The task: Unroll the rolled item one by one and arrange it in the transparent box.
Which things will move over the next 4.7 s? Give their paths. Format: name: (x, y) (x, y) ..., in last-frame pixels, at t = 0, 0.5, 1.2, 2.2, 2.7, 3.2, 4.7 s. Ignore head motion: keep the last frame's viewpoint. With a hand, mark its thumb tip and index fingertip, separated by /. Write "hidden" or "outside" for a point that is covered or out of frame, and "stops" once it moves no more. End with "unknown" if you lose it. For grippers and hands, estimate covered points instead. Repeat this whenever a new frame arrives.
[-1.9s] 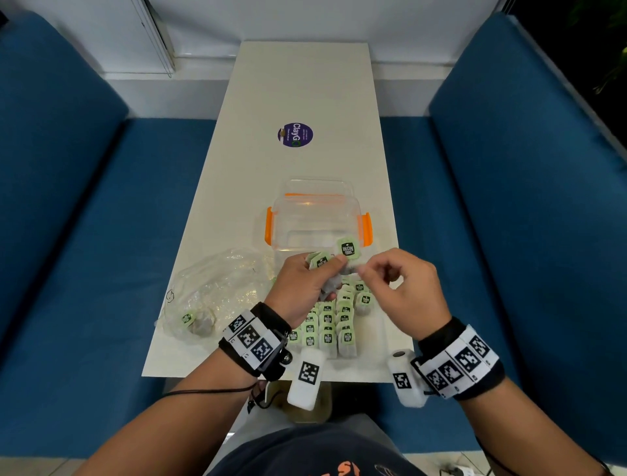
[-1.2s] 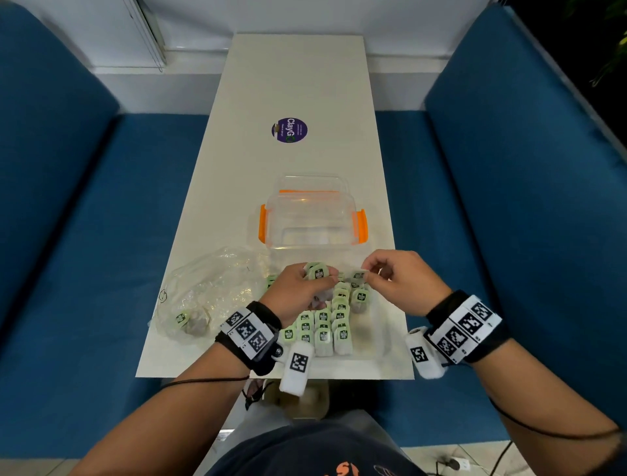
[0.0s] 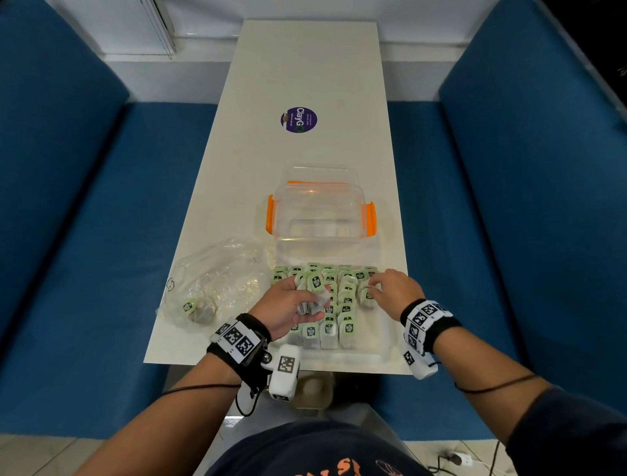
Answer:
bunch of green-tagged tea bags: (312, 289) (318, 290) (321, 291) (313, 264) (313, 260) (306, 251) (323, 246)
green-tagged tea bag: hidden hidden hidden (340, 268) (337, 267) (340, 258) (366, 242)
left hand: (319, 299)/(324, 288) (324, 298)/(327, 297) (328, 301)/(336, 286) (331, 276)/(332, 263) (335, 266)/(334, 264) (328, 258)/(330, 254) (342, 250)/(344, 261)
right hand: (370, 285)/(370, 283) (367, 278)/(370, 274) (369, 307)/(369, 310) (347, 269)/(355, 285) (344, 271)/(349, 278) (356, 261)/(356, 259) (360, 258)/(357, 261)

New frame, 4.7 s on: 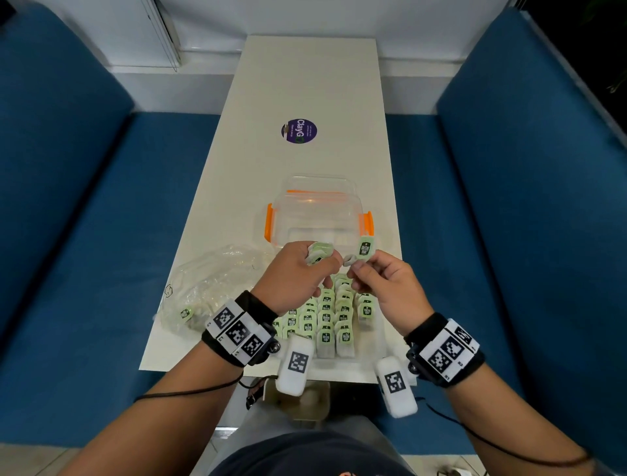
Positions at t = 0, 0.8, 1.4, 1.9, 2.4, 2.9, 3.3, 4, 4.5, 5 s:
bunch of green-tagged tea bags: (319, 254) (327, 253) (321, 246) (318, 245) (331, 257) (317, 280) (316, 294) (315, 294) (318, 291) (323, 294)
green-tagged tea bag: (362, 250) (361, 244) (365, 238) (362, 238) (362, 256) (366, 313) (366, 324) (363, 320) stops
green-tagged tea bag: hidden hidden hidden hidden hidden hidden hidden (331, 303) (345, 287) (357, 290)
left hand: (339, 258)/(340, 268) (346, 253)/(352, 260) (342, 246)/(347, 251) (340, 255)/(345, 245) (359, 265)/(355, 265) (326, 289)/(334, 276) (323, 301)/(331, 287) (330, 305)/(331, 287) (338, 296)/(339, 292) (334, 303)/(339, 294)
right hand: (357, 267)/(353, 269) (359, 250)/(360, 264) (360, 253)/(354, 254) (358, 254)/(361, 268) (361, 252)/(361, 252) (370, 316)/(369, 319) (377, 317)/(367, 317) (350, 289)/(349, 297) (355, 274)/(349, 272) (358, 285)/(357, 288)

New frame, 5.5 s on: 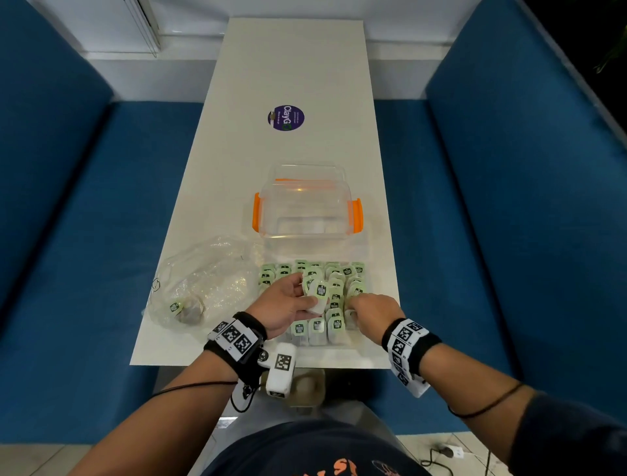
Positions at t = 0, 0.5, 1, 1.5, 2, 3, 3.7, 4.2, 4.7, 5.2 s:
bunch of green-tagged tea bags: (315, 292) (303, 292) (299, 293) (300, 292) (303, 289) (313, 284) (310, 297) (315, 295) hidden hidden
green-tagged tea bag: hidden hidden hidden hidden hidden (334, 281) (355, 327) (354, 325) (354, 325) hidden
green-tagged tea bag: hidden hidden hidden hidden hidden hidden hidden (322, 303) (345, 300) (354, 326)
left hand: (316, 302)/(319, 287) (308, 302)/(307, 288) (307, 303)/(306, 291) (308, 301)/(306, 289) (311, 298)/(309, 286) (330, 299)/(327, 285) (313, 311)/(313, 295) (322, 313)/(322, 292) (314, 305)/(318, 299) (308, 296)/(313, 302)
right hand: (363, 311)/(358, 315) (351, 309)/(355, 301) (347, 268)/(350, 266) (358, 267)/(361, 269) (356, 314)/(359, 316) (336, 274)/(333, 270) (359, 317)/(358, 320) (328, 296)/(325, 279) (347, 300)/(344, 297) (357, 327)/(355, 324)

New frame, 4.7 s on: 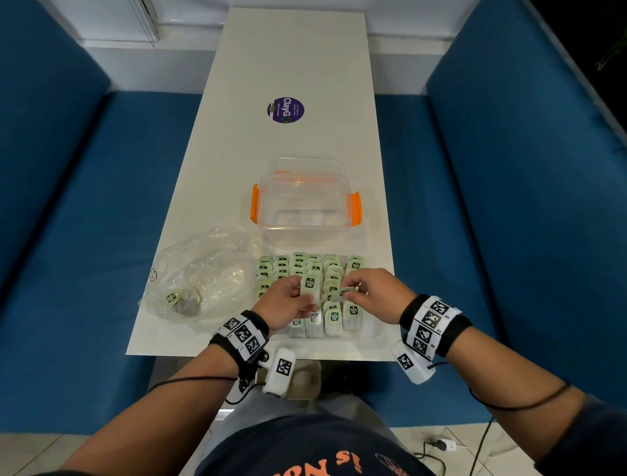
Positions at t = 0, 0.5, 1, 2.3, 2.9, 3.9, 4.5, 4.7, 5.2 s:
green-tagged tea bag: (343, 292) (351, 318) (350, 310) hidden hidden hidden hidden hidden hidden
green-tagged tea bag: (311, 287) (301, 294) (308, 297) (312, 269) (314, 261) (317, 248) (320, 247) (325, 255) (340, 261)
left hand: (311, 297)/(316, 291) (306, 288)/(310, 294) (311, 298)/(315, 305) (319, 278)/(324, 280) (319, 269)/(326, 265) (324, 257)/(329, 248) (327, 251)/(327, 245) (330, 264)/(329, 255) (333, 265)/(341, 264)
right hand: (345, 292)/(342, 289) (354, 320)/(352, 316) (358, 312)/(359, 311) (334, 282)/(333, 283) (333, 269)/(331, 258) (336, 267)/(333, 265) (330, 275)/(328, 272) (350, 252)/(345, 257) (343, 246)/(336, 241)

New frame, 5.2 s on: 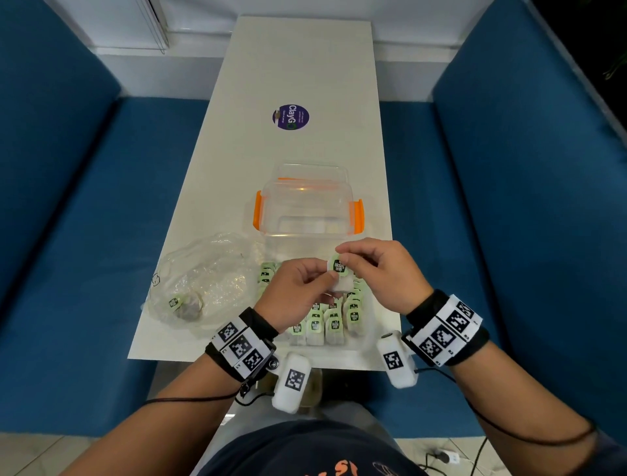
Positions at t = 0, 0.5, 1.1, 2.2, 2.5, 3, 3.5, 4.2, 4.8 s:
green-tagged tea bag: (340, 271) (339, 271) (342, 286) hidden hidden hidden hidden hidden hidden
small clump of green-tagged tea bags: (184, 305) (184, 305) (184, 305) (184, 305) (184, 305) (175, 301) (175, 294) (172, 296) (184, 274)
left hand: (333, 274)/(342, 273) (338, 278)/(344, 272) (339, 300)/(341, 289) (227, 311)/(226, 309) (156, 296)/(137, 309) (163, 308)/(160, 309) (161, 308)/(159, 307) (166, 306)/(160, 307) (175, 249)/(199, 244)
right hand: (344, 256)/(336, 250) (342, 258)/(336, 261) (344, 277)/(343, 278) (296, 292)/(300, 287) (206, 288)/(208, 275) (176, 312)/(182, 289) (182, 302)/(194, 299) (171, 305)/(177, 300) (183, 281)/(184, 277)

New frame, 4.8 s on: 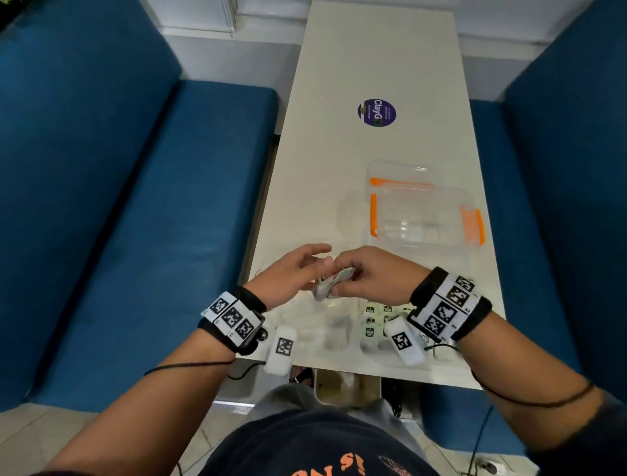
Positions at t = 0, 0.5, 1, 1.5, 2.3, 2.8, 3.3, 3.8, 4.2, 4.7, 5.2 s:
small clump of green-tagged tea bags: (331, 283) (400, 286) (436, 291) (455, 289) (465, 283) (468, 282) (467, 285) (474, 285) (478, 293) (482, 299) hidden
green-tagged tea bag: hidden hidden hidden hidden (472, 269) (472, 275) (470, 275) (476, 270) (486, 281) (485, 295) (477, 334)
left hand: (333, 258)/(332, 249) (408, 288)/(412, 282) (441, 290)/(435, 278) (454, 297)/(462, 290) (468, 288)/(472, 278) (471, 289)/(457, 285) (478, 287)/(468, 278) (476, 282)/(474, 279) (478, 292)/(472, 293) (483, 310)/(483, 312) (443, 335)/(429, 327)
right hand: (332, 290)/(329, 285) (405, 286)/(400, 274) (455, 297)/(459, 296) (465, 281)/(475, 281) (498, 278)/(499, 272) (480, 291)/(489, 302) (493, 288)/(490, 289) (497, 297)/(495, 300) (503, 285)/(499, 279) (479, 304)/(480, 304) (478, 336)/(473, 325)

